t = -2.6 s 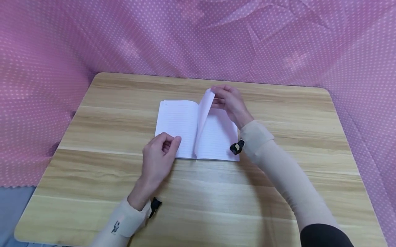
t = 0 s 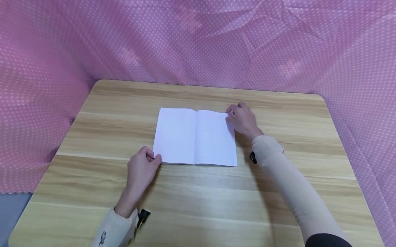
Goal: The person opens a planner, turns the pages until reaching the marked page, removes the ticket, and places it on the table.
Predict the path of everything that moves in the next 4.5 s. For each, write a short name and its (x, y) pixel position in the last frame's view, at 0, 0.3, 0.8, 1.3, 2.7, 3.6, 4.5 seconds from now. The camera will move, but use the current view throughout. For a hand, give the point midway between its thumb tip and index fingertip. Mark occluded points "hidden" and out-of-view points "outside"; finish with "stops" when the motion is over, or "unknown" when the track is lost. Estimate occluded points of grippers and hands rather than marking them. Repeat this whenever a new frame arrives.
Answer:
left hand: (154, 158) (153, 162) (153, 159) (154, 159) (154, 159) (155, 159) (174, 146)
right hand: (224, 116) (226, 116) (224, 112) (224, 111) (217, 105) (209, 103) (205, 103)

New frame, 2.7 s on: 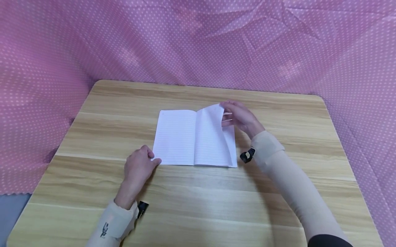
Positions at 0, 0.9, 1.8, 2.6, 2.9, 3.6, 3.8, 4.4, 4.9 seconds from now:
left hand: (153, 160) (154, 159) (174, 146) (163, 147) (159, 148) (157, 149) (156, 149) (153, 154) (155, 158)
right hand: (217, 106) (209, 103) (205, 104) (210, 104) (218, 108) (224, 114) (224, 115) (225, 113) (223, 110)

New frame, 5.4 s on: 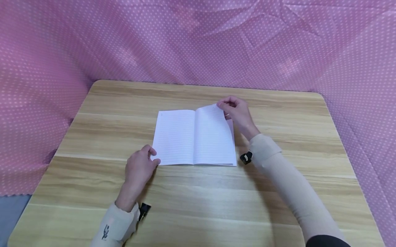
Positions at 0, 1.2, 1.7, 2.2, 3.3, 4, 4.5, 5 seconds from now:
left hand: (154, 158) (155, 158) (158, 146) (164, 150) (156, 152) (154, 164) stops
right hand: (216, 104) (200, 98) (195, 96) (194, 99) (218, 107) (223, 115) (224, 113) (222, 107)

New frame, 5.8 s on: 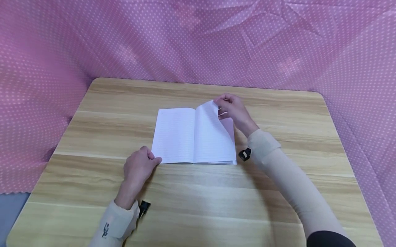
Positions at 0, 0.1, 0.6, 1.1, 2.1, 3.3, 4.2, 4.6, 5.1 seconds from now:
open white lined planner: (194, 136) (194, 135) (194, 135) (195, 135) (195, 136) (194, 136) (190, 127) (189, 127) (191, 134)
left hand: (154, 160) (154, 160) (154, 160) (153, 156) (154, 154) (154, 156) (147, 140) (147, 141) (149, 152)
right hand: (212, 101) (210, 101) (202, 97) (195, 100) (209, 108) (221, 108) (212, 95) (204, 92) (200, 96)

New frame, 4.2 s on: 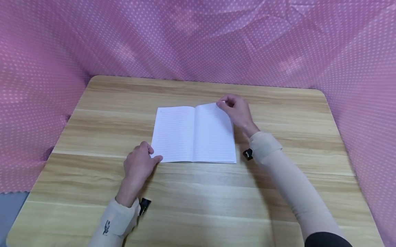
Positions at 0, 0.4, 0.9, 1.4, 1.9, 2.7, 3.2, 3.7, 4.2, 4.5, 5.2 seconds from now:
open white lined planner: (194, 134) (194, 135) (197, 142) (197, 143) stops
printed paper ticket: hidden hidden (214, 147) (214, 147) (214, 147) (214, 147) (214, 147) (215, 145) (218, 142) (219, 138) (227, 128)
left hand: (154, 157) (155, 158) (159, 169) (160, 166) (176, 159) (165, 165) (156, 172) stops
right hand: (215, 103) (207, 103) (204, 107) (200, 112) (200, 111) (207, 110) (217, 120) (219, 121) (220, 119) (221, 118) (240, 108)

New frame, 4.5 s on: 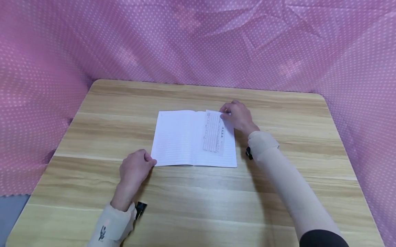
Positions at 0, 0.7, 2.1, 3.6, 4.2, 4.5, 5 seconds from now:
printed paper ticket: (215, 132) (222, 121) (261, 141) (261, 134) stops
left hand: (150, 163) (152, 162) (153, 160) (152, 157) (163, 115) stops
right hand: (219, 114) (237, 104) (262, 119) (221, 140) stops

